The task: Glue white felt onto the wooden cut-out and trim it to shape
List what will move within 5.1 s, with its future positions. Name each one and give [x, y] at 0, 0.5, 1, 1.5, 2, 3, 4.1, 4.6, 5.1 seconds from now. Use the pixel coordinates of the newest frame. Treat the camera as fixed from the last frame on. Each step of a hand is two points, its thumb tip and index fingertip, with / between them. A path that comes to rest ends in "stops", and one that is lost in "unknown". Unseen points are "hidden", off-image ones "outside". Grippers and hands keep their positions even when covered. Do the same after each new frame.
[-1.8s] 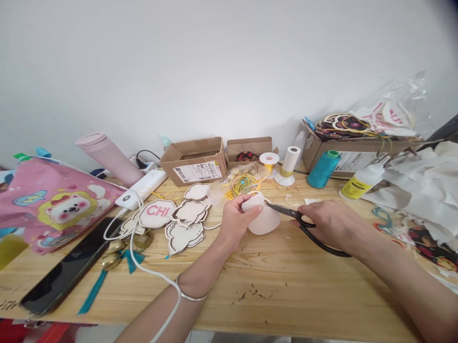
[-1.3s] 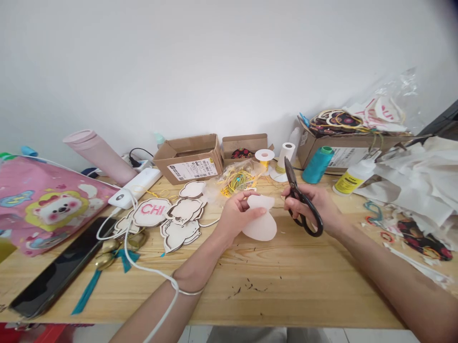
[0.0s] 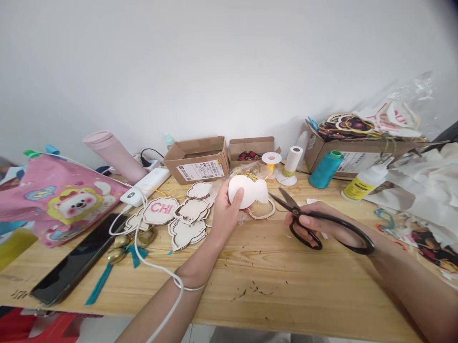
black scissors: [304, 217] [302, 225] [301, 225] [303, 226] [306, 231] [302, 225] [303, 226] [313, 215] [302, 218]
left hand: [246, 188]/[241, 179] [252, 190]/[247, 183] [252, 191]/[247, 183] [252, 192]/[249, 184] [249, 190]/[244, 182] [252, 191]/[247, 184] [253, 193]/[249, 185] [250, 191]/[244, 184] [254, 197]/[251, 190]
right hand: [299, 219]/[298, 234] [286, 228]/[311, 240] [286, 234]/[313, 237] [288, 236]/[314, 237] [300, 249]/[302, 243] [287, 230]/[311, 238] [288, 235]/[314, 237] [305, 225]/[305, 224] [289, 226]/[284, 213]

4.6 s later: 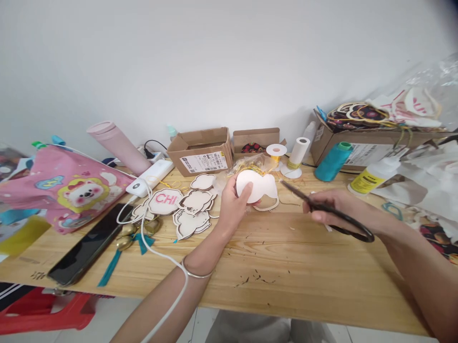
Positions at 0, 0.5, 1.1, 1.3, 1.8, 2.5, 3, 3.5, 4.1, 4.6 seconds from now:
black scissors: [318, 207] [306, 210] [297, 205] [297, 204] [295, 204] [315, 190] [306, 200] [291, 207] stops
white gourd-shaped felt piece: [255, 186] [256, 186] [261, 193] [261, 192] [261, 194] [260, 194] [261, 205] [266, 205] stops
left hand: [254, 182]/[248, 175] [258, 188]/[255, 181] [266, 196]/[256, 185] [267, 196]/[257, 185] [268, 197]/[257, 183] [268, 197]/[258, 183] [268, 191]/[267, 193] [270, 193]/[269, 189] stops
right hand: [310, 216]/[309, 216] [293, 217]/[288, 205] [290, 204]/[298, 205] [290, 203]/[297, 206] [288, 204]/[296, 206] [313, 177]/[301, 188] [291, 199]/[294, 196] [290, 209]/[284, 202] stops

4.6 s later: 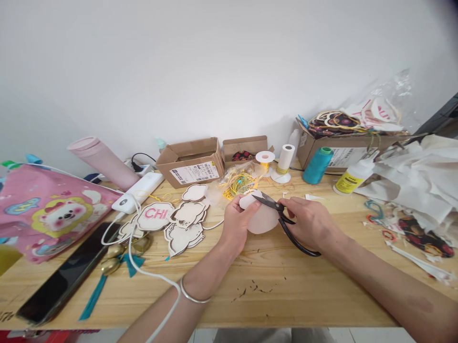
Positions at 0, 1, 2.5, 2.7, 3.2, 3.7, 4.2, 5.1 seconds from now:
white gourd-shaped felt piece: [260, 213] [261, 215] [258, 215] [258, 216] [257, 215] [260, 219] [259, 222] [257, 226]
left hand: [261, 200]/[257, 196] [263, 202]/[261, 197] [265, 205]/[264, 199] [267, 206]/[266, 202] [266, 206]/[264, 200] [270, 210]/[268, 208] [271, 214]/[269, 211] [271, 219]/[266, 217]
right hand: [285, 215]/[279, 208] [288, 211]/[284, 210] [279, 216]/[280, 209] [279, 217]/[280, 212] [277, 218]/[280, 212] [281, 216]/[284, 216] [286, 217]/[285, 213] [284, 227]/[284, 215]

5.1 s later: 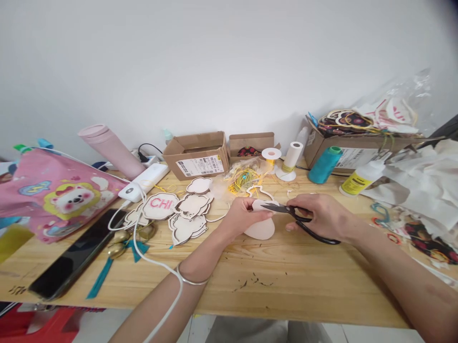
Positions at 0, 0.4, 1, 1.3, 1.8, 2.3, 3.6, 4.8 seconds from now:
black scissors: [293, 212] [291, 212] [296, 215] [294, 215] [297, 216] [320, 195] [282, 223] [312, 193]
white gourd-shaped felt piece: [260, 221] [261, 225] [262, 228] [262, 229] [262, 233] [264, 224] [261, 204] [269, 193]
left hand: [275, 215]/[270, 213] [279, 218]/[273, 218] [278, 222]/[272, 222] [279, 223]/[275, 222] [279, 228]/[273, 229] [277, 216]/[271, 213] [273, 201]/[272, 187] [275, 189]/[274, 182]
right hand: [287, 224]/[288, 212] [285, 221]/[286, 208] [291, 219]/[290, 213] [290, 219]/[289, 213] [299, 213]/[298, 214] [305, 197]/[309, 197] [277, 225]/[272, 205] [304, 187]/[296, 180]

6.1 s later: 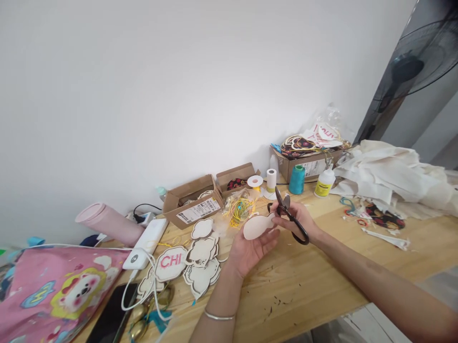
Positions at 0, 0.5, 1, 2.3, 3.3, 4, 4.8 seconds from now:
black scissors: [286, 212] [282, 220] [286, 233] [291, 234] [300, 213] [292, 220] [286, 227]
white gourd-shaped felt piece: [258, 226] [246, 222] [240, 216] [241, 217] [239, 217] [236, 220] [243, 218]
left hand: [253, 222]/[266, 218] [259, 219]/[250, 213] [251, 217]/[244, 209] [254, 223]/[250, 214] [249, 222]/[243, 215] [248, 221]/[244, 216] [255, 222]/[251, 215]
right hand: [272, 221]/[274, 212] [270, 222]/[267, 216] [270, 233]/[283, 241] [279, 240]/[292, 244] [285, 213]/[282, 208] [284, 223]/[281, 212] [287, 224]/[282, 220]

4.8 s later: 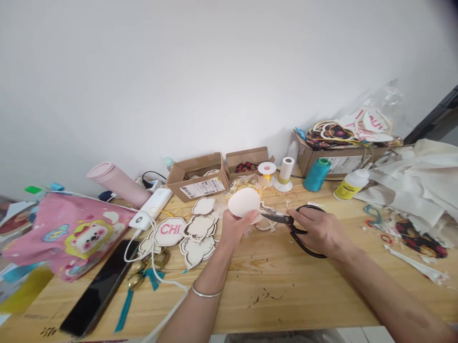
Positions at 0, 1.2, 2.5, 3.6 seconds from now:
black scissors: [291, 223] [292, 225] [319, 198] [293, 203]
white gourd-shaped felt piece: [245, 204] [248, 205] [249, 225] [264, 223]
left hand: [257, 211]/[254, 203] [260, 213]/[256, 204] [261, 221]/[261, 213] [269, 220]/[267, 209]
right hand: [293, 221]/[287, 214] [294, 223]/[292, 222] [322, 198]/[302, 195] [275, 214]/[272, 202]

